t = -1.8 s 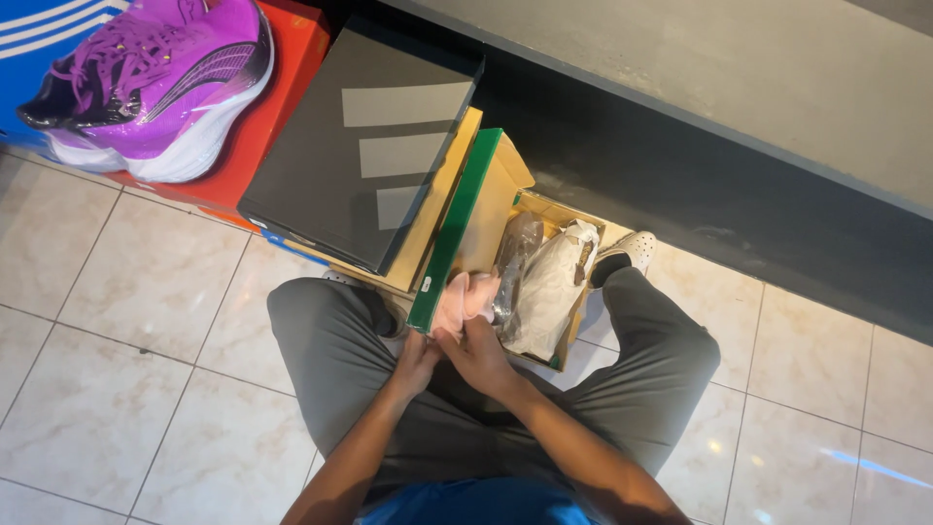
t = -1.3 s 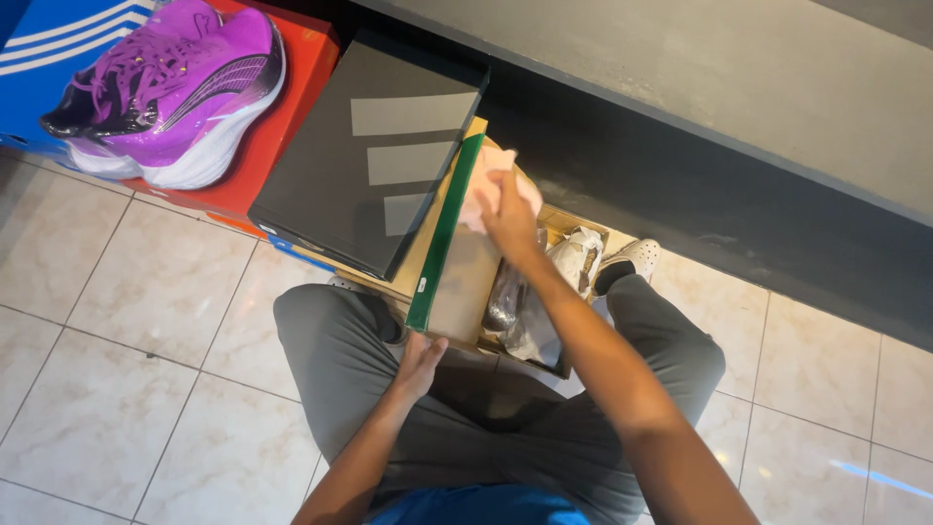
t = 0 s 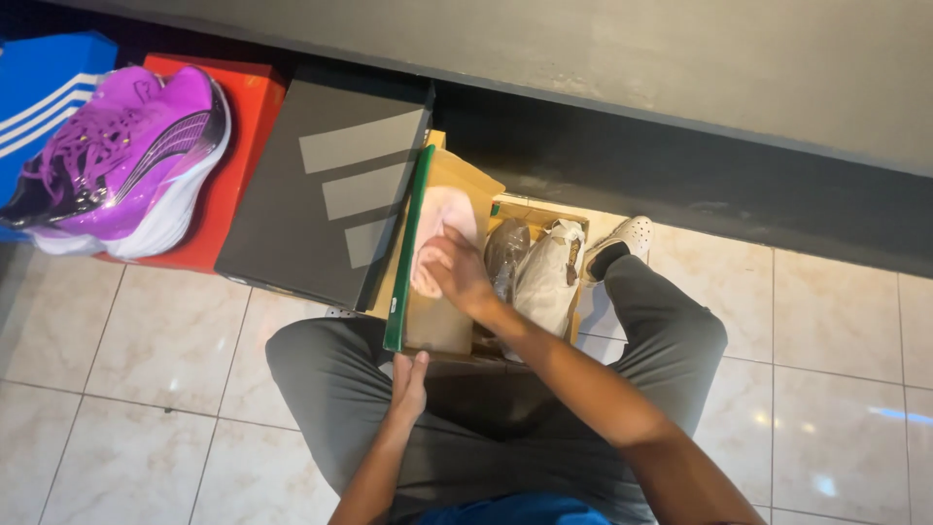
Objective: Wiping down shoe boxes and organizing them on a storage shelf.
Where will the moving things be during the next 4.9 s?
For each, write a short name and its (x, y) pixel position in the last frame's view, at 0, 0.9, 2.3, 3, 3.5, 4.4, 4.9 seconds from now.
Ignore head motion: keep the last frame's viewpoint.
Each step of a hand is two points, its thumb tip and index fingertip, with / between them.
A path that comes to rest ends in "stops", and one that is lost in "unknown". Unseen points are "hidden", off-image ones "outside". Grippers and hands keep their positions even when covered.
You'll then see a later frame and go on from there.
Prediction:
green Puma shoe box: (485, 265) (487, 266) (543, 286) (531, 285) stops
pink cloth: (442, 233) (454, 240) (486, 278) (577, 313) (577, 313) (546, 292) (497, 243)
left hand: (423, 356)/(413, 332) (432, 358)/(419, 328) (485, 358)/(481, 330) (487, 355)/(470, 315) (484, 357)/(472, 317) (481, 352)/(469, 314) (477, 350)/(466, 327)
right hand: (424, 265)/(422, 251) (432, 251)/(439, 249) (492, 307)/(488, 283) (593, 313)/(578, 312) (592, 311)/(580, 307) (540, 328)/(550, 298) (489, 277)/(495, 241)

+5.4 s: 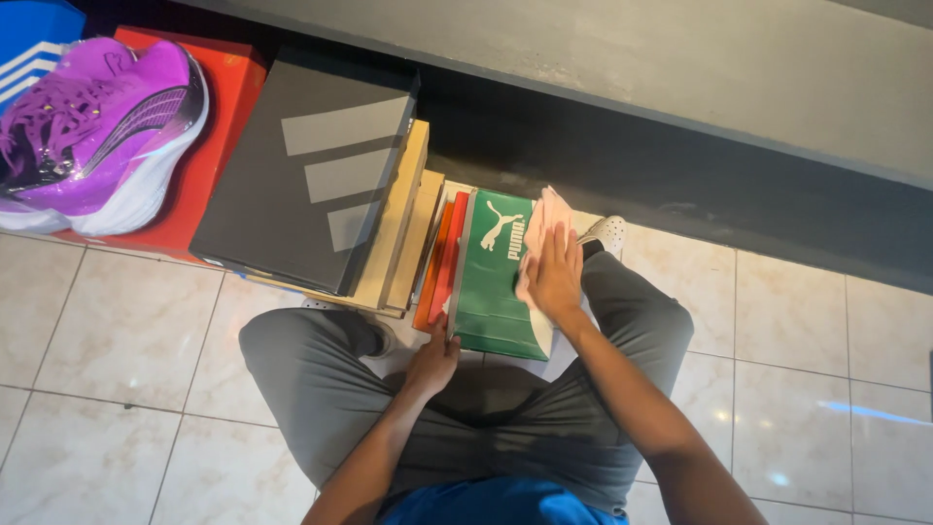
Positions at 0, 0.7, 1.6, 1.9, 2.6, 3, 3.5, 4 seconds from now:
pink cloth: (544, 238) (456, 290) (511, 225) (528, 230) (547, 244) (565, 274) (568, 310) (568, 316)
left hand: (455, 338)/(440, 320) (450, 334)/(446, 326) (456, 334)/(447, 339) (457, 333)/(447, 338) (471, 341)/(437, 298) (464, 346)/(442, 326) (465, 338)/(439, 314) (461, 341)/(438, 298)
right hand: (530, 262)/(548, 231) (441, 315)/(444, 291) (486, 200)/(496, 191) (508, 199)/(516, 209) (555, 208)/(570, 220) (570, 240)/(578, 259) (587, 286)/(589, 292) (597, 299)/(607, 315)

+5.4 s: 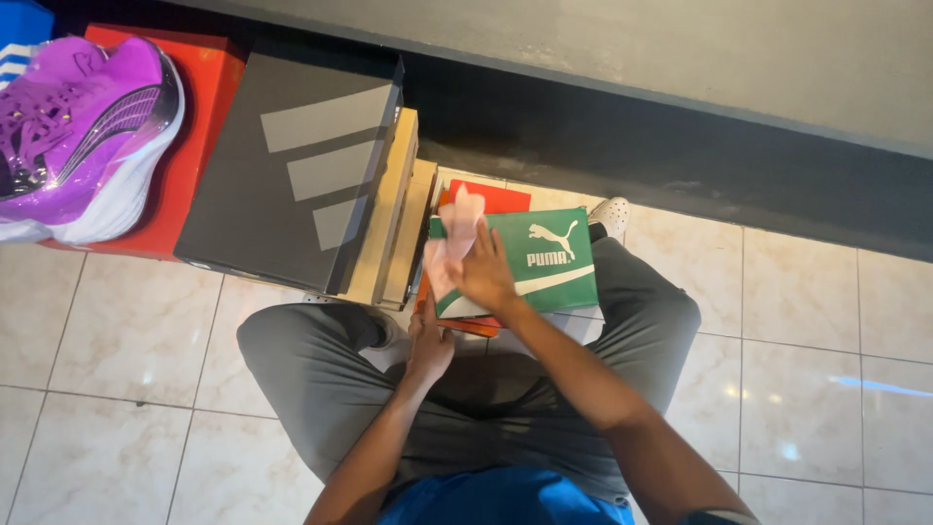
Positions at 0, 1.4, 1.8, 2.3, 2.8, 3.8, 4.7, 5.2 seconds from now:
green Puma shoe box: (516, 264) (496, 284) (498, 282) (501, 282) (499, 279) stops
pink cloth: (455, 241) (535, 232) (475, 200) (448, 238) (469, 229) (518, 243) (486, 252) (534, 280)
left hand: (448, 335)/(430, 295) (460, 311)/(438, 267) (461, 307)/(444, 262) (461, 305)/(441, 285) (452, 297)/(449, 289) (467, 306)/(457, 312) (469, 304)/(462, 305) (476, 312)/(463, 309)
right hand: (447, 267)/(465, 235) (534, 227)/(532, 223) (460, 191)/(483, 196) (457, 270)/(456, 242) (475, 268)/(494, 244) (504, 262)/(538, 269) (484, 293)/(499, 266) (532, 289)/(549, 273)

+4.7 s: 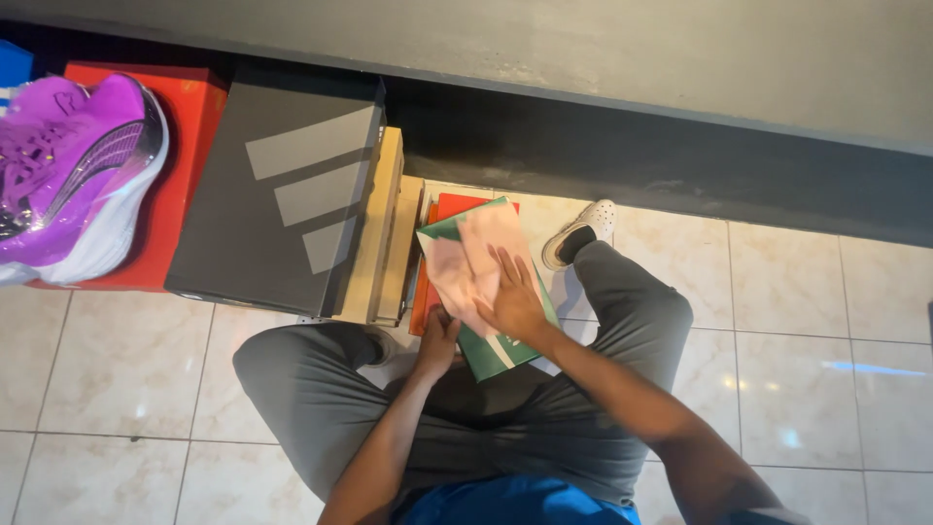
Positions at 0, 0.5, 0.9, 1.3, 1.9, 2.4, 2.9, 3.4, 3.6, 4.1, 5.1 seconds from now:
green Puma shoe box: (487, 292) (483, 291) (485, 288) (492, 279) (509, 285) (516, 302) (632, 300) (782, 145) (832, 95) outside outside
pink cloth: (474, 262) (522, 287) (582, 322) (577, 311) (604, 308) (620, 322) (837, 381) outside outside outside outside
left hand: (459, 315)/(453, 317) (467, 323)/(455, 321) (469, 321)/(459, 319) (485, 323)/(478, 323) (459, 308)/(453, 307) (470, 322)/(484, 318) (542, 340)/(539, 298) (677, 191)/(621, 177) (762, 173)/(656, 146) (676, 165)/(683, 90) unknown
right hand: (474, 304)/(488, 275) (521, 297)/(537, 280) (592, 318)/(585, 323) (559, 296)/(561, 309) (577, 301)/(585, 317) (598, 340)/(591, 342) (734, 441)/(781, 420) (867, 346)/(908, 331) outside (928, 229)/outside outside

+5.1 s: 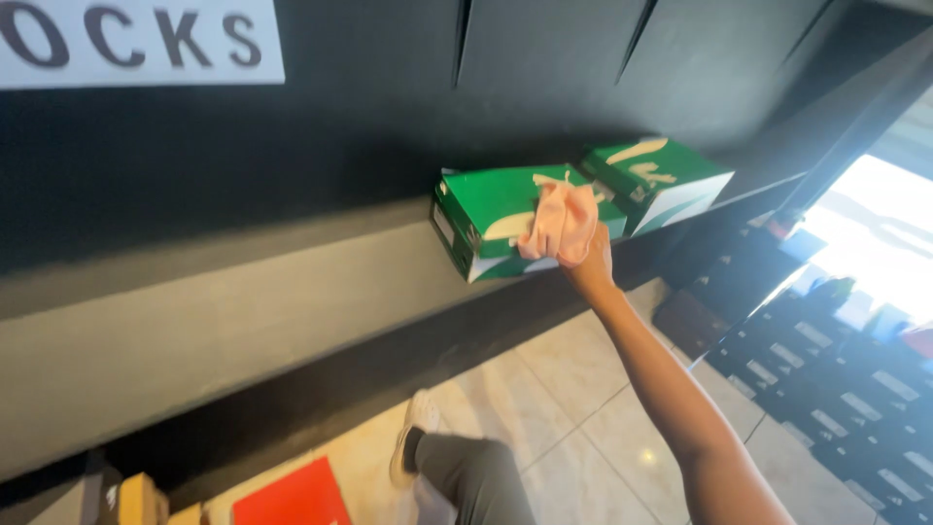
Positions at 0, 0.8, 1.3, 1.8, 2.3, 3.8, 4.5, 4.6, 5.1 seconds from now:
green Puma shoe box: (522, 219) (532, 245) hidden hidden hidden hidden hidden hidden hidden
pink cloth: (560, 222) (584, 241) (421, 416) outside (241, 457) (276, 445) (287, 523) (288, 520) (255, 442)
right hand: (539, 264)/(535, 258) (563, 243)/(569, 232) (415, 415)/(423, 431) outside (229, 516)/(204, 491) (247, 479)/(239, 443) outside outside (217, 486)/(209, 448)

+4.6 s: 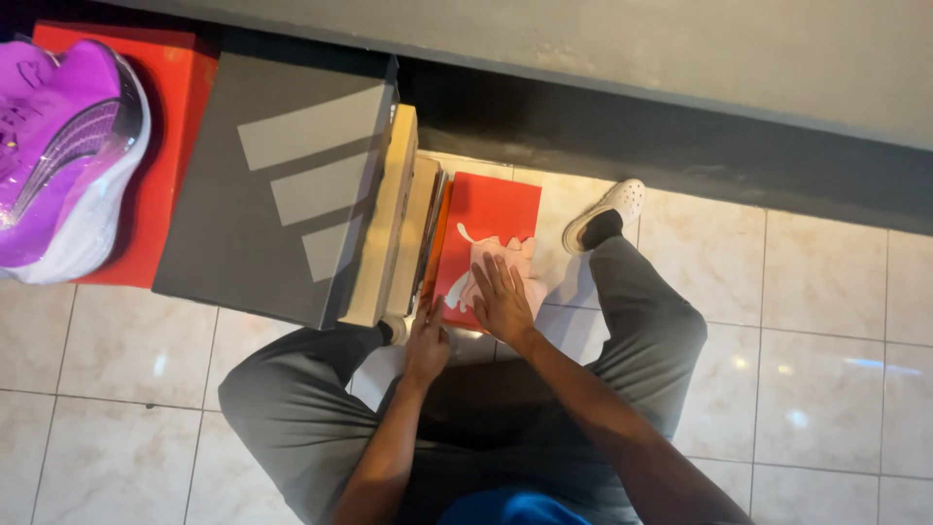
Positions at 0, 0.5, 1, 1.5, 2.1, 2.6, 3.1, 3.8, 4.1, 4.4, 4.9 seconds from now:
pink cloth: (506, 274) (508, 189) (503, 259) (501, 286) (485, 293) (520, 226) (522, 317) (510, 227) (523, 231) (511, 322) (525, 189)
left hand: (441, 333)/(443, 297) (423, 315)/(401, 308) (439, 322)/(432, 315) (454, 303)/(444, 277) (444, 327)/(432, 302) (443, 308)/(430, 280) (453, 324)/(445, 288) (443, 315)/(434, 288) (447, 317)/(441, 276) (451, 314)/(444, 272) (450, 302)/(444, 268)
right hand: (475, 298)/(473, 264) (467, 209)/(473, 172) (464, 282)/(467, 245) (478, 316)/(463, 282) (455, 332)/(440, 307) (499, 234)/(505, 202) (514, 306)/(532, 274) (471, 236)/(473, 205) (508, 231)/(536, 207) (518, 285)/(531, 289) (532, 157)/(531, 163)

